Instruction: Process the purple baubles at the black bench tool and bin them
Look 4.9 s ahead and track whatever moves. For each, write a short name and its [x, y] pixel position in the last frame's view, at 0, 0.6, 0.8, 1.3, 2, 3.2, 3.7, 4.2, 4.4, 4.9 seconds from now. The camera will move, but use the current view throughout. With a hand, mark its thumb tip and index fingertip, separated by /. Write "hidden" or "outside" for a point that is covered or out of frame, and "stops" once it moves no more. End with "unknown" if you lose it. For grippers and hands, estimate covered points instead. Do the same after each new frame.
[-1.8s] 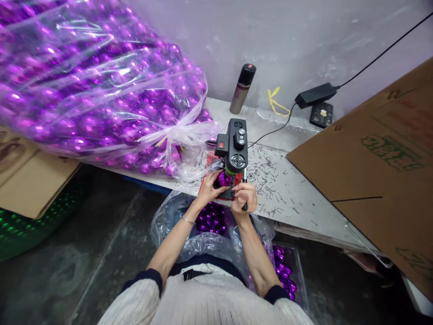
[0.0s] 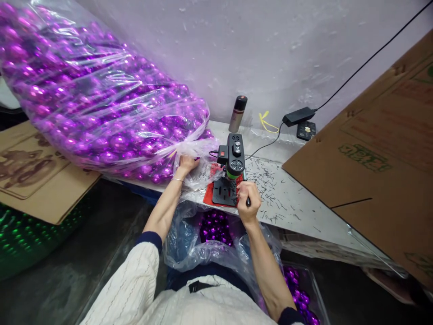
black drill press lever: [248, 197] [249, 195] [249, 195] [249, 195] [246, 201] [251, 193] [249, 197] [249, 197] [249, 195] [254, 190]
shiny purple bauble: [196, 159] [213, 182] [221, 184] [226, 186] [228, 187] [230, 218] hidden hidden hidden hidden
shiny purple bauble: hidden hidden hidden hidden hidden hidden hidden [210, 166] [205, 175] [221, 185]
left hand: [199, 160]/[196, 155] [215, 183]/[213, 178] [225, 189]/[218, 179] [231, 192]/[225, 179] [231, 194]/[225, 180] [228, 219]/[222, 193] [215, 162]/[214, 160] [210, 161]/[211, 160] [202, 168]/[210, 170] [227, 190]/[219, 179]
right hand: [243, 188]/[237, 195] [244, 186]/[237, 192] [244, 187]/[238, 193] [244, 187]/[238, 193] [241, 195]/[235, 198] [247, 183]/[241, 193] [244, 188]/[237, 196] [244, 188]/[238, 196] [244, 187]/[238, 195] [246, 179]/[241, 188]

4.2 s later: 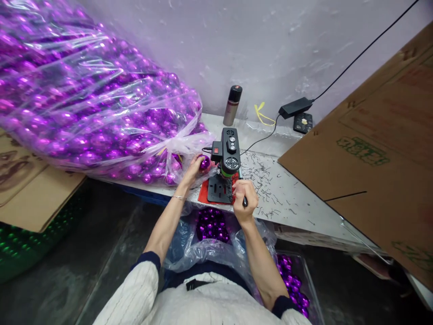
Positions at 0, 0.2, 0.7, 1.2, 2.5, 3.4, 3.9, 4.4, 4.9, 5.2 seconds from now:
shiny purple bauble: [204, 162] [199, 173] [216, 182] [222, 184] [222, 183] hidden hidden hidden hidden hidden
shiny purple bauble: hidden hidden hidden hidden hidden hidden [188, 160] [205, 180] [215, 182] [219, 184]
left hand: [204, 157]/[205, 156] [195, 165]/[204, 167] [223, 188]/[214, 176] [226, 191]/[219, 176] [226, 191]/[219, 177] [185, 165]/[187, 161] [193, 165]/[188, 157] [201, 177]/[206, 177] [220, 188]/[214, 176] [222, 192]/[217, 178]
right hand: [240, 188]/[233, 196] [240, 186]/[233, 195] [242, 179]/[236, 188] [240, 183]/[234, 190] [234, 195]/[229, 199] [238, 188]/[233, 196] stops

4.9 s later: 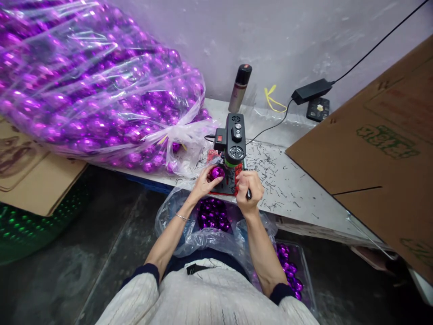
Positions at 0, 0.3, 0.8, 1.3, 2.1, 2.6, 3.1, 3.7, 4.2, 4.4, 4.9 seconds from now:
shiny purple bauble: [217, 172] [221, 174] [225, 174] [225, 175] [225, 175] [220, 202] hidden hidden hidden hidden hidden
shiny purple bauble: hidden hidden hidden hidden hidden hidden hidden [211, 175] [225, 177] [224, 177] [225, 174]
left hand: [223, 178]/[217, 167] [225, 183]/[220, 168] [230, 181]/[226, 166] [228, 182]/[224, 168] [229, 181]/[225, 168] [213, 190]/[209, 171] unknown
right hand: [243, 179]/[236, 186] [243, 179]/[236, 186] [244, 177]/[237, 185] [239, 186]/[233, 189] [239, 187]/[233, 192] [246, 175]/[238, 186] [244, 179]/[236, 187] stops

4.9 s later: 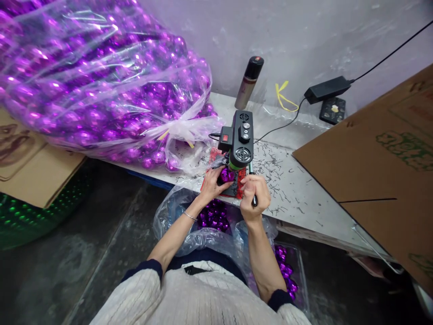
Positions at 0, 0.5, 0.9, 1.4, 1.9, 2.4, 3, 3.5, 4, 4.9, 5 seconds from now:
black drill press lever: [254, 195] [247, 198] [247, 196] [253, 194] [251, 195] [259, 189] [255, 184] stops
shiny purple bauble: [228, 175] [227, 175] [225, 174] [210, 215] hidden hidden hidden hidden hidden hidden hidden
shiny purple bauble: hidden hidden hidden hidden [196, 145] [209, 173] [220, 202] [257, 237] [213, 184] [218, 168] [218, 168]
left hand: [231, 182]/[225, 166] [232, 182]/[225, 167] [232, 182]/[226, 167] [207, 175]/[201, 159] [202, 148]/[196, 144] [208, 171]/[210, 168] [216, 198]/[223, 197] [239, 226]/[239, 218] [218, 189]/[213, 176] [223, 176]/[215, 159] [223, 176]/[215, 159]
right hand: [247, 184]/[240, 191] [244, 191]/[236, 193] [245, 189]/[237, 194] [249, 182]/[240, 191] [247, 184]/[239, 192] [253, 176]/[245, 186] [234, 192]/[254, 172] [246, 238]/[261, 222] [225, 220]/[236, 203] [232, 222]/[234, 210] [232, 222]/[234, 210]

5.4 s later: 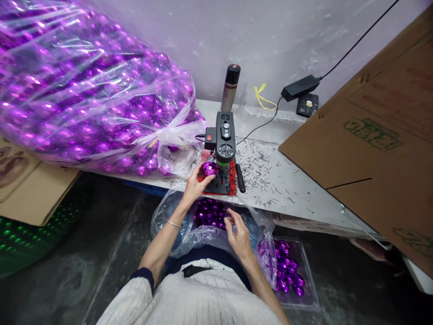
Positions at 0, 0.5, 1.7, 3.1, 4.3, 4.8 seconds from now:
left hand: [214, 176]/[207, 162] [214, 175]/[206, 161] [214, 175]/[206, 161] [214, 174]/[207, 161] [178, 155]/[179, 150] [186, 152]/[183, 146]
right hand: [227, 221]/[226, 210] [226, 221]/[225, 211] [224, 222]/[223, 212] [224, 223]/[223, 213] [284, 250]/[296, 252] [296, 236]/[308, 233]

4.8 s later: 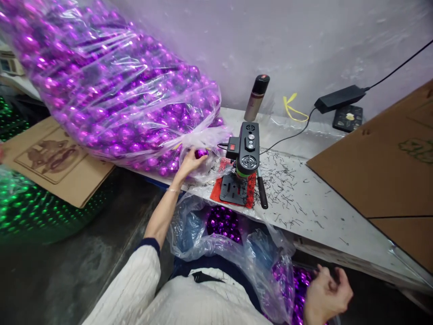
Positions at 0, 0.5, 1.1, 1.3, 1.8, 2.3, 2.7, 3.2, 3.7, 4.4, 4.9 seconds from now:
black drill press lever: [262, 192] [262, 192] [262, 192] [262, 192] [257, 202] [255, 204] [262, 200] [259, 202] [258, 201] [265, 198] [264, 199]
shiny purple bauble: [201, 153] [220, 181] [234, 182] [237, 184] [237, 184] [237, 184] [238, 185] hidden hidden hidden hidden
left hand: [205, 157]/[203, 151] [221, 179]/[222, 175] [239, 190]/[231, 176] [242, 193]/[235, 177] [241, 193]/[235, 176] [242, 192]/[236, 176] [243, 195]/[236, 178] [218, 165]/[217, 159] [224, 151]/[222, 156] [234, 191]/[227, 177] [239, 196]/[233, 179]
right hand: [322, 267]/[338, 267] [279, 219]/[288, 207] [272, 233]/[274, 222] [268, 227]/[276, 215] [252, 191]/[246, 197] [254, 198]/[247, 201] [257, 188]/[250, 197] [254, 192]/[247, 199] [253, 191]/[247, 199] [259, 183]/[251, 191] [258, 184]/[250, 192]

